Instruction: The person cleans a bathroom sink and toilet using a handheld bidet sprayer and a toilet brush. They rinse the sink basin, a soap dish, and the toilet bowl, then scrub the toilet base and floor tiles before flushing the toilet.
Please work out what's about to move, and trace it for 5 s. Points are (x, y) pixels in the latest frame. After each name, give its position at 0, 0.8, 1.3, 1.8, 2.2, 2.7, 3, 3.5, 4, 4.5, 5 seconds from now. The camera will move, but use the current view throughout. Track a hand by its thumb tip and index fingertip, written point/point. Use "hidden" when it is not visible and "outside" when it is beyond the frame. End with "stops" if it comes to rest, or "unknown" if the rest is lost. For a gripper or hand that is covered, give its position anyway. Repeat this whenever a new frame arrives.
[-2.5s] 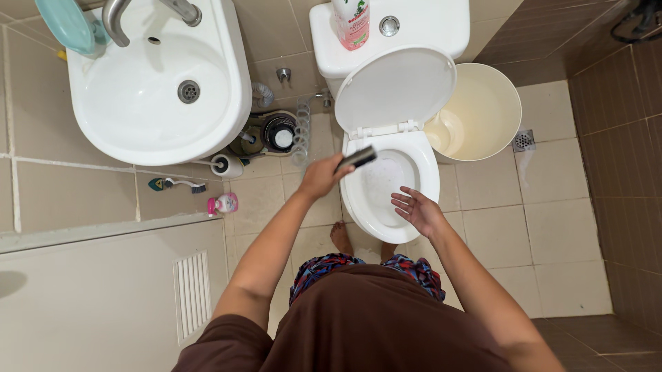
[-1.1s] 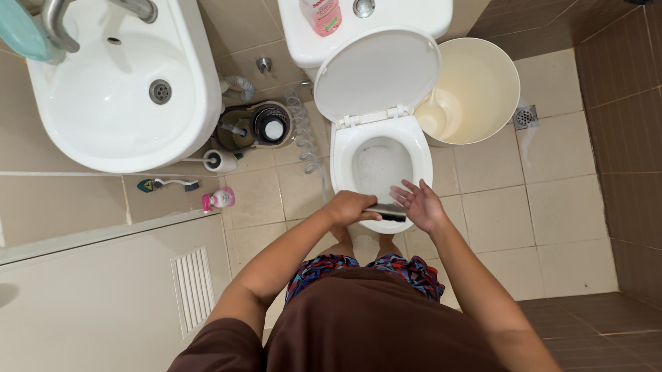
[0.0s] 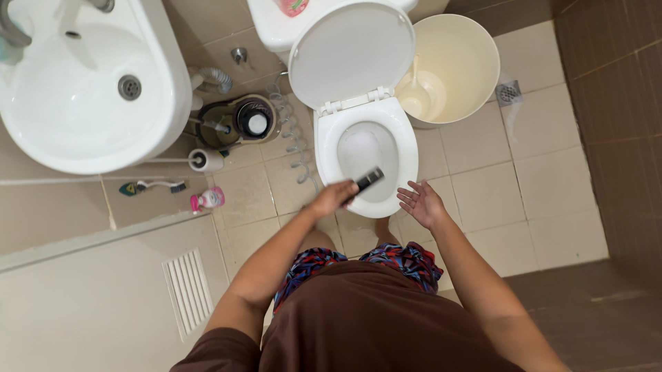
dark handheld bidet sprayer: (365, 182) (268, 157) (323, 198) (305, 177) (305, 155) (276, 158) (280, 159) (316, 121) (362, 145) (314, 110) (315, 135)
white toilet seat: (366, 158) (366, 158) (366, 158) (359, 151) (362, 154) (354, 135) (334, 92) (336, 78) (324, 74) stops
left hand: (360, 187)/(357, 198) (261, 156)/(264, 169) (315, 200)/(313, 202) (296, 179)/(294, 181) (300, 160)/(297, 164) (267, 168)/(267, 163) (270, 171)/(269, 155) (309, 134)/(301, 121) (357, 154)/(347, 147) (309, 121)/(300, 115) (310, 143)/(302, 137)
right hand: (425, 181)/(408, 183) (355, 244)/(342, 239) (361, 225)/(355, 223) (381, 206)/(381, 208) (384, 209)/(382, 209) (379, 157)/(378, 152) (342, 68)/(339, 78) (362, 41)/(346, 50) (416, 121)/(400, 124) (374, 159)/(361, 162) (354, 155)/(341, 158)

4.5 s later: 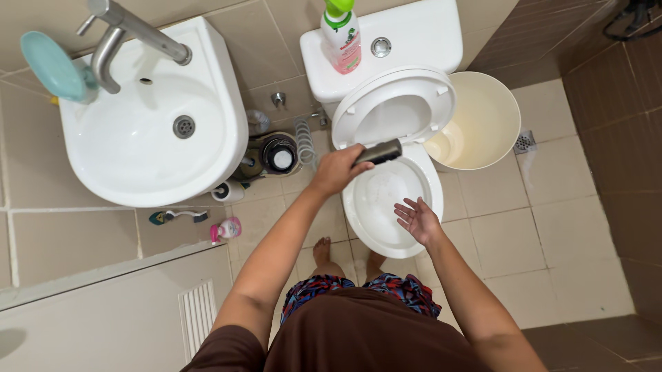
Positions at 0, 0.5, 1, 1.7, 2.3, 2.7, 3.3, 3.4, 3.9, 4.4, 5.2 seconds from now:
dark handheld bidet sprayer: (378, 154) (373, 177) (324, 173) (327, 235) (365, 244) (357, 198) (289, 178) (289, 179) (320, 164) (333, 109) (353, 189)
left hand: (373, 166)/(360, 158) (369, 187)/(357, 179) (320, 178)/(318, 188) (321, 236)/(320, 244) (357, 244)/(351, 252) (346, 200)/(346, 210) (282, 182)/(286, 192) (281, 184)/(284, 194) (314, 172)/(316, 174) (324, 119)/(335, 127) (348, 196)/(342, 195)
right hand: (421, 198)/(404, 200) (403, 194)/(386, 196) (401, 200)/(386, 201) (371, 237)/(356, 237) (387, 267)/(371, 257) (382, 257)/(365, 247) (365, 225)/(357, 221) (363, 215)/(359, 210) (374, 70)/(374, 63) (375, 80)/(371, 62) (381, 63)/(376, 44)

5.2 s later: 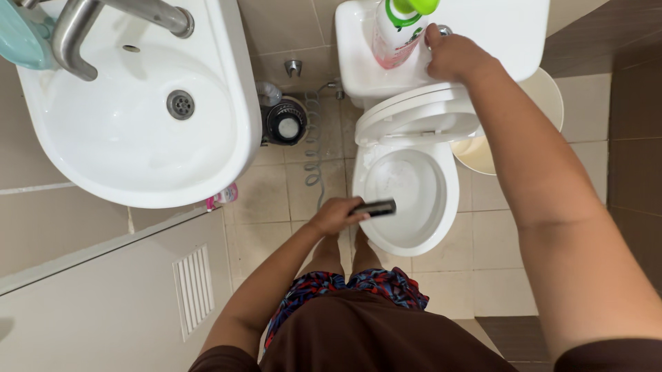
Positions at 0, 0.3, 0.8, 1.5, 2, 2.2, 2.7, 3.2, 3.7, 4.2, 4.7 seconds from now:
dark handheld bidet sprayer: (372, 209) (361, 239) (370, 221) (368, 225) stops
left hand: (367, 218)/(359, 212) (360, 249)/(351, 235) (368, 229)/(355, 218) (367, 235)/(352, 224) stops
right hand: (434, 68)/(432, 41) (439, 64)/(442, 40) (433, 63)/(442, 41) (435, 66)/(438, 46) (435, 67)/(439, 48) (434, 68)/(438, 48) (433, 67)/(437, 49) (435, 68)/(440, 48) (436, 68)/(442, 50) (438, 68)/(442, 47) (442, 56)/(444, 40)

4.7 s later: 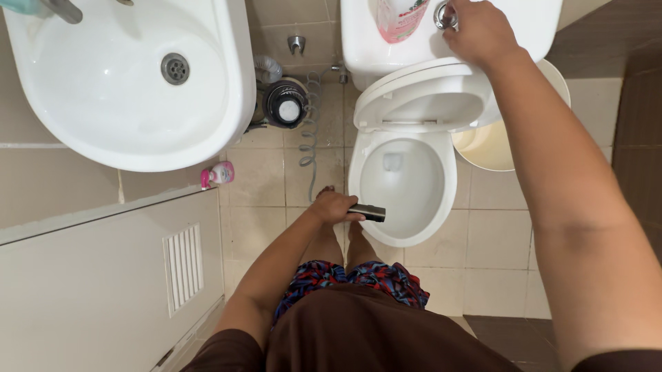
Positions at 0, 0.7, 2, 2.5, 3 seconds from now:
dark handheld bidet sprayer: (365, 211) (358, 223) (289, 261) (300, 239) (303, 137)
left hand: (363, 221)/(349, 209) (352, 236)/(343, 216) (280, 273)/(293, 254) (288, 244)/(305, 229) (307, 146)/(303, 132)
right hand: (450, 35)/(453, 18) (406, 228)/(408, 221) (283, 261)/(295, 236) (305, 242)/(307, 236) (315, 150)/(306, 152)

